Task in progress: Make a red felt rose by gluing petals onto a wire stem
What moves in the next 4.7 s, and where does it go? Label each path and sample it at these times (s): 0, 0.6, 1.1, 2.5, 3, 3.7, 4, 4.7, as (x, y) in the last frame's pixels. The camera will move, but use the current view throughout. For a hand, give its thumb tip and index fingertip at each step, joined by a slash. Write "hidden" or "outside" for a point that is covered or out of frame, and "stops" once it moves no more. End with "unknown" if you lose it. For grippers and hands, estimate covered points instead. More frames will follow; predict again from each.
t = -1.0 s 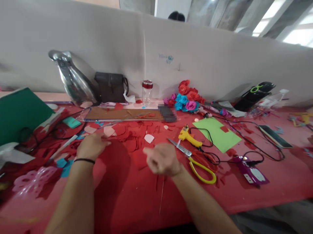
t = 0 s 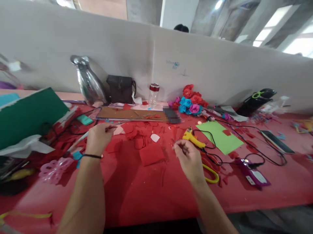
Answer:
red felt rose on a wire stem: (175, 135) (156, 127) (165, 123) (170, 124) (166, 126) (158, 128) (138, 124) (126, 122)
left hand: (115, 130)/(117, 129) (140, 137)/(142, 137) (152, 138)/(153, 134) (110, 151)/(115, 152) (107, 148)/(110, 148) (123, 140)/(122, 141) (124, 141)/(123, 141) (98, 137)/(96, 135)
right hand: (175, 146)/(175, 148) (157, 136)/(157, 138) (163, 135)/(163, 136) (168, 135)/(168, 135) (166, 136)/(165, 135) (152, 138)/(155, 138) (130, 134)/(130, 129) (116, 127)/(118, 129)

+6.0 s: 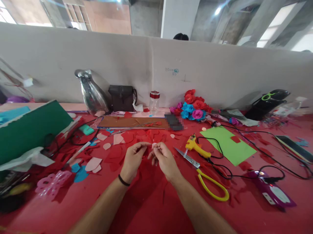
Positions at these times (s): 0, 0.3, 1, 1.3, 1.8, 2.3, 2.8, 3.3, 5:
red felt rose on a wire stem: (151, 139) (151, 139) (149, 139) (149, 140) (137, 140) (146, 147) (132, 137) (113, 131) (158, 157)
yellow hot glue gun: (196, 147) (196, 147) (196, 147) (196, 147) (196, 147) (196, 147) (196, 147) (196, 147) (273, 158)
red felt petal: (144, 141) (146, 141) (145, 140) (149, 143) (154, 149) hidden hidden hidden hidden
red felt square: (145, 182) (145, 182) (145, 182) (145, 182) (145, 182) (145, 182) (145, 182) (147, 164) (159, 149)
left hand: (148, 147)/(150, 146) (154, 150)/(156, 145) (151, 149)/(150, 151) (151, 149)/(149, 150) (151, 147)/(150, 145) (155, 164)/(150, 161) (143, 147)/(139, 146) (131, 137)/(124, 138) (156, 167)/(152, 168)
right hand: (153, 147)/(153, 150) (154, 147)/(153, 150) (155, 147)/(156, 145) (153, 148)/(156, 142) (155, 151)/(156, 149) (170, 190)/(164, 191) (237, 220)/(231, 209) (154, 167)/(146, 155) (251, 155)/(249, 163)

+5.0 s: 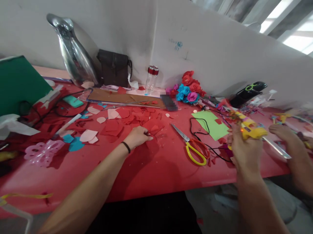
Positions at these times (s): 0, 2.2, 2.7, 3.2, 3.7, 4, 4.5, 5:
red felt rose on a wire stem: (154, 131) outside (147, 130) (151, 134) (150, 134) (151, 134) (151, 134) (150, 132)
yellow hot glue gun: (248, 128) (193, 137) (175, 146) (168, 148) (169, 147) (170, 147) (174, 144) (185, 121)
left hand: (151, 140)/(147, 141) outside (144, 143)/(145, 143) (148, 144)/(144, 143) (148, 145)/(144, 143) (148, 145)/(144, 144) (147, 145)/(144, 143) (146, 142)/(144, 142)
right hand: (233, 127)/(229, 134) (190, 141)/(184, 143) (174, 152)/(174, 156) (164, 155)/(163, 155) (165, 153)/(162, 151) (166, 153)/(164, 151) (169, 150)/(166, 148) (187, 126)/(188, 124)

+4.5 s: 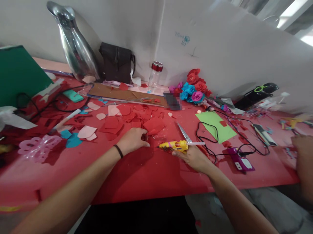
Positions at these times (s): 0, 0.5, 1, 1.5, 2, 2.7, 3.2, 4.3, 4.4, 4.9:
red felt rose on a wire stem: (152, 133) (151, 131) (146, 121) (139, 107) (138, 108) (146, 103) (153, 105) (155, 112) (156, 113) (159, 116)
yellow hot glue gun: (176, 146) (189, 121) (187, 119) (191, 122) stops
red felt petal: (154, 147) (154, 147) (154, 147) (158, 133) (153, 132) (154, 126) (170, 111) (174, 110) (174, 111) (174, 114)
left hand: (148, 144)/(144, 143) (147, 141)/(145, 141) (145, 129)/(143, 132) (138, 115)/(139, 123) (136, 115)/(137, 122) (148, 111)/(144, 112) (153, 117)/(149, 117) (157, 123)/(153, 123) (158, 123)/(153, 123) (159, 125)/(154, 124)
right hand: (170, 151)/(167, 148) (190, 126)/(192, 124) (192, 124)/(191, 119) (158, 138)/(156, 136) (153, 138)/(153, 136) (153, 135)/(151, 135) (168, 114)/(167, 116) (169, 112)/(166, 115) stops

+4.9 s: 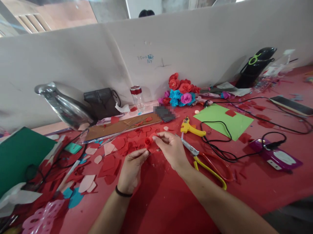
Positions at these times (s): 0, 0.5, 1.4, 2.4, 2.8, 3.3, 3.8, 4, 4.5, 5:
right hand: (153, 137)/(152, 139) (153, 137)/(151, 141) (151, 148)/(147, 146) (144, 151)/(145, 147) (156, 141)/(154, 138) (144, 151)/(145, 147) (144, 149)/(146, 148) (147, 147)/(149, 145) (152, 143)/(152, 141) (149, 145)/(154, 148)

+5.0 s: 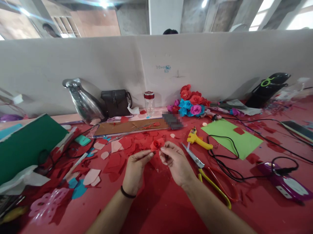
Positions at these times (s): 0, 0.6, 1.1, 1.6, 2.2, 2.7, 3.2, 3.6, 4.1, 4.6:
red felt rose on a wire stem: (156, 144) (157, 144) (155, 143) (156, 142) (152, 146) (151, 147) (151, 148) (151, 147) (153, 144) (153, 141)
left hand: (155, 155)/(153, 152) (155, 155)/(154, 152) (154, 154)/(152, 152) (153, 153)/(153, 150) (151, 153)/(151, 151) (150, 152)/(151, 151) (149, 154)/(150, 152) (148, 154)/(148, 148) (151, 156)/(150, 148) (154, 156)/(154, 151)
right hand: (161, 149)/(164, 153) (155, 153)/(156, 152) (154, 154)/(156, 153) (154, 152)/(154, 152) (152, 156)/(151, 156) (151, 155)/(151, 156) (151, 157)/(150, 157) (151, 156)/(150, 156) (154, 155)/(152, 154) (154, 153)/(155, 152)

